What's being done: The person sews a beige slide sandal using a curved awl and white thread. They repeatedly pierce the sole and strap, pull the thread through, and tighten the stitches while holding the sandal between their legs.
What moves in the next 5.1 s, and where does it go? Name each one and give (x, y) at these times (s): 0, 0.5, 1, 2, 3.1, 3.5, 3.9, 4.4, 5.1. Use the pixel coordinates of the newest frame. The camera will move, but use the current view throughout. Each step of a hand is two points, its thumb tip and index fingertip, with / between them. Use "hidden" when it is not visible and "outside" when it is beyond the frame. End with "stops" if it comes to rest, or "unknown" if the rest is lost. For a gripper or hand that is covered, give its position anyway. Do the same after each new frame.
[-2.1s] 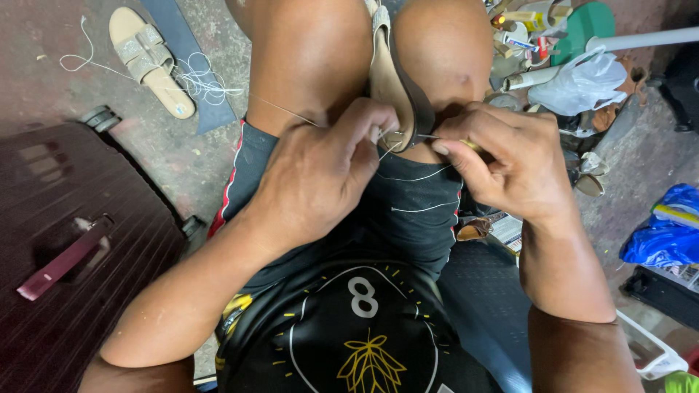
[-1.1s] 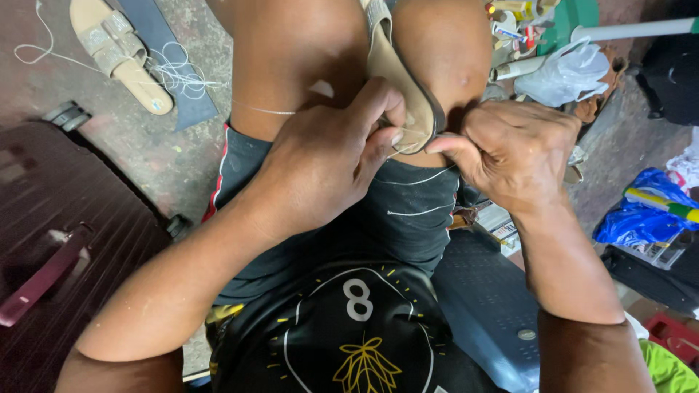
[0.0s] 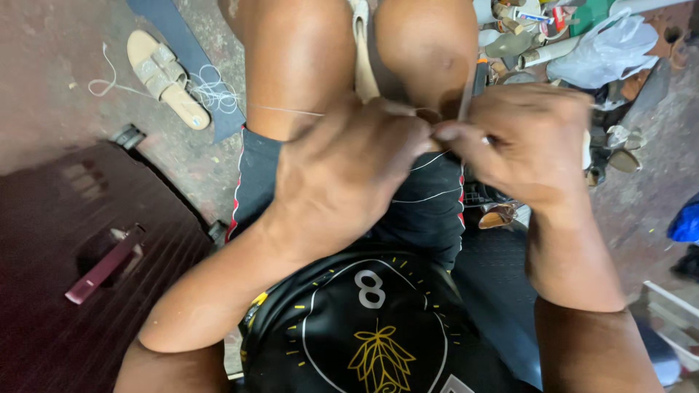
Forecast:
beige slide sandal with dark wedge sole: (368, 63) (368, 63) (368, 63) (368, 63) (364, 67) (364, 71) (353, 77) stops
curved awl with yellow handle: (467, 107) hidden hidden hidden (426, 141) (428, 143) hidden hidden (505, 154)
long white thread: (426, 162) (368, 126) (421, 162) (388, 131) (360, 130) (337, 123) (355, 133) (380, 101) (403, 144)
left hand: (415, 145)/(419, 125) (343, 102)/(355, 65) (397, 161)/(419, 103) (422, 168)/(405, 24) (326, 133)/(289, 129) (292, 109)/(243, 67) (354, 141)/(321, 142) (355, 131)/(314, 151) (328, 104)/(310, 128)
right hand: (435, 134)/(471, 135) (366, 157)/(406, 117) (447, 171)/(450, 174) (456, 146)/(447, 115) (372, 141)/(396, 108) (370, 145)/(400, 99) (442, 163)/(426, 90) (395, 69)/(386, 62) (465, 175)/(464, 171)

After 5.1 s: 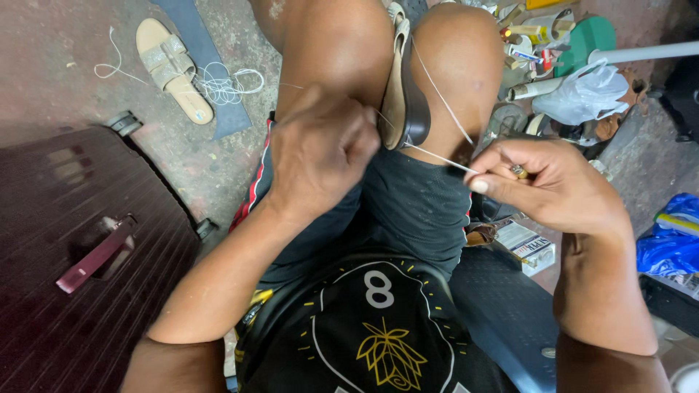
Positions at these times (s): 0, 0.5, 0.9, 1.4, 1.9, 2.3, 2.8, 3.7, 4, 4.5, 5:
beige slide sandal with dark wedge sole: (403, 85) (410, 81) (416, 72) (416, 77) (447, 92) (454, 94) (447, 74) (434, 86) (435, 88) (464, 90) (448, 91)
curved awl with yellow handle: (518, 171) (533, 143) (498, 114) (518, 138) (535, 157) (551, 165) (507, 159) (477, 130) (507, 161) (497, 162) (487, 163)
long white thread: (431, 154) (430, 141) (432, 134) (450, 146) (350, 68) (388, 97) (386, 93) (442, 129) (457, 147) (511, 178) (471, 173)
left hand: (374, 111)/(353, 131) (405, 142)/(386, 124) (420, 146)/(383, 127) (413, 153)/(394, 113) (464, 139)/(457, 98) (378, 100)/(375, 87) (486, 169)/(469, 118) (432, 149)/(417, 107) (441, 143)/(418, 109) (463, 163)/(459, 111) (445, 161)/(437, 125)
right hand: (480, 188)/(478, 184) (554, 132)/(528, 150) (492, 122)/(489, 147) (417, 160)/(446, 112) (469, 158)/(523, 103) (479, 168)/(541, 112) (470, 147)/(498, 105) (452, 126)/(469, 112) (471, 171)/(484, 168) (616, 241)/(612, 234) (590, 182)/(602, 173)

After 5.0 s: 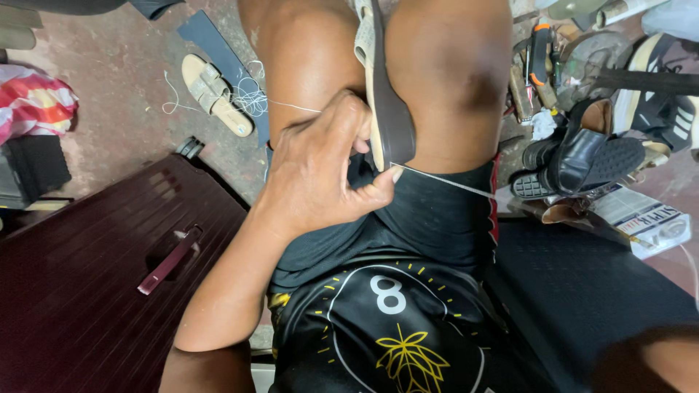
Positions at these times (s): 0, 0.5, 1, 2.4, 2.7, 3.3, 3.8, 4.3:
beige slide sandal with dark wedge sole: (382, 90) (380, 90) (377, 91) (358, 99) (360, 99) (344, 98) (354, 95) (355, 97)
curved awl with yellow handle: (459, 162) (448, 164) (420, 166) (491, 139) (497, 135) (488, 133) (481, 136) (482, 146)
long white thread: (437, 179) (412, 171) (399, 169) (409, 174) (269, 106) (270, 105) (280, 102) (281, 103)
left hand: (399, 170)/(371, 134) (393, 174)/(367, 132) (390, 173)/(364, 131) (381, 148)/(352, 133) (388, 153)/(363, 135) (379, 149)/(362, 136) (384, 146)/(368, 134) (385, 148)/(371, 136)
right hand: (630, 167)/(651, 152) (457, 166)/(446, 144) (434, 175)/(413, 152) (457, 147)/(456, 136) (459, 145)/(485, 139) (448, 143)/(471, 138) (439, 140)/(468, 144) (437, 147)/(472, 157)

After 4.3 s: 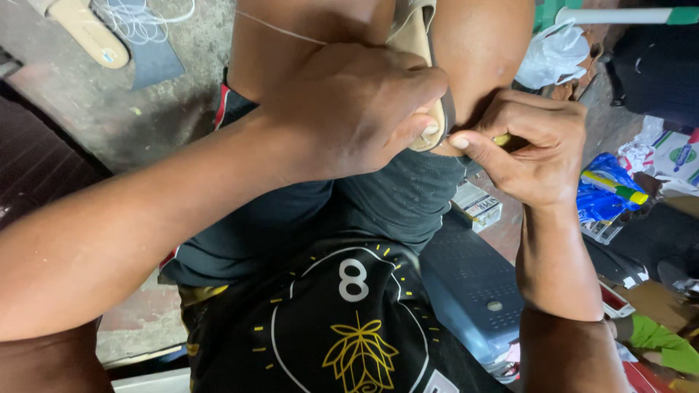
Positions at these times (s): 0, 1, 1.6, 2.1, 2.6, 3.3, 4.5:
beige slide sandal with dark wedge sole: (417, 59) (410, 65) (429, 67) (420, 67) (416, 63) (408, 46) (400, 34)
curved awl with yellow handle: (496, 139) (483, 140) (482, 133) (476, 130) (470, 133) (456, 121) (478, 151)
long white thread: (300, 36) (294, 36) (312, 42) (388, 141) (321, 94) (279, 65) (342, 96)
left hand: (428, 124)/(413, 107) (423, 119)/(402, 112) (409, 132)/(408, 97) (349, 115)/(359, 133) (397, 131)/(400, 123) (401, 115)/(390, 107) (456, 160)/(492, 120)
right hand: (451, 132)/(480, 147) (441, 132)/(468, 147) (449, 134)/(462, 137) (445, 131)/(450, 127) (437, 132)/(448, 131) (422, 128)/(471, 121) (460, 149)/(510, 153)

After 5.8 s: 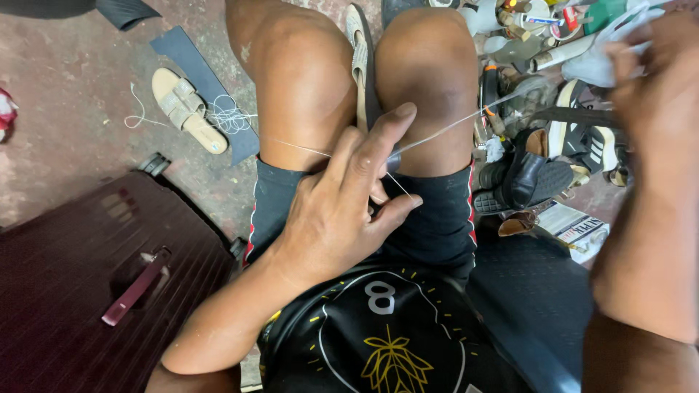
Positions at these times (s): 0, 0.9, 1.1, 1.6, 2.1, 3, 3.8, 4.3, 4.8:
beige slide sandal with dark wedge sole: (365, 82) (365, 82) (360, 98) (362, 94) (342, 105) (354, 103) (352, 107) (359, 96) (380, 82)
curved awl with yellow handle: hidden (427, 177) (415, 174) (412, 172) hidden hidden (431, 157) hidden hidden
long white thread: (402, 153) (350, 169) (344, 165) (312, 146) (346, 169) (348, 172) (359, 165) (425, 159) (246, 86)
left hand: (416, 199)/(401, 111) (326, 177)/(317, 171) (311, 170)/(309, 150) (254, 122)/(214, 147) (352, 180)/(335, 158) (331, 163)/(335, 168) (331, 175)/(328, 172) (362, 173)/(352, 153) (375, 168)/(341, 158)
right hand: (614, 55)/(622, 52) (372, 201)/(398, 149) (358, 176)/(381, 137) (365, 170)/(387, 142) (412, 228)/(426, 128) (368, 184)/(374, 126) (385, 186)/(408, 143) (447, 153)/(447, 163) (433, 116)/(436, 137)

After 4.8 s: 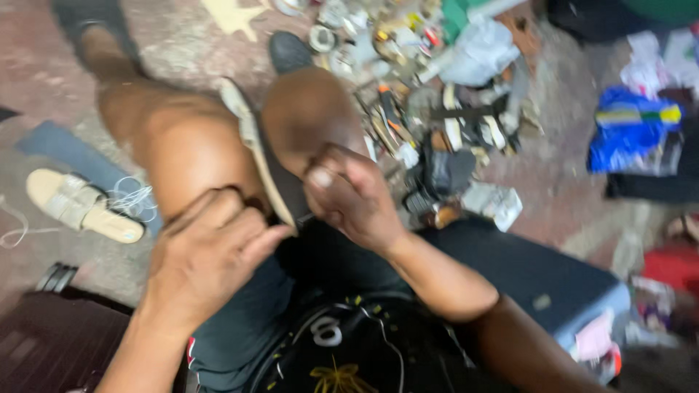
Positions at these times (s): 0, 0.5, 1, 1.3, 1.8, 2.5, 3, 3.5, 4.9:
beige slide sandal with dark wedge sole: (265, 158) (271, 181) (307, 145) (326, 145) (311, 162) (312, 174) (300, 174) (296, 174) (299, 180)
curved awl with yellow handle: hidden hidden (411, 198) (427, 205) (386, 224) (364, 222) (348, 220) (343, 222) (382, 195)
long white thread: (133, 199) (131, 257) (208, 246) (441, 216) (245, 224) (365, 209) (331, 227) (328, 228) (221, 213)
left hand: (286, 230)/(251, 234) (298, 247)/(280, 221) (359, 232)/(369, 216) (296, 218)/(296, 220) (375, 240)/(338, 217) (343, 239)/(307, 222) (330, 235)/(299, 216) (327, 234)/(297, 215) (321, 220)/(303, 212)
right hand: (321, 175)/(330, 189) (317, 247)/(312, 203) (364, 202)/(388, 163) (376, 206)/(410, 174) (362, 210)/(366, 190) (420, 175)/(412, 175) (361, 223)/(346, 212) (357, 224)/(337, 213) (358, 205)/(359, 202)

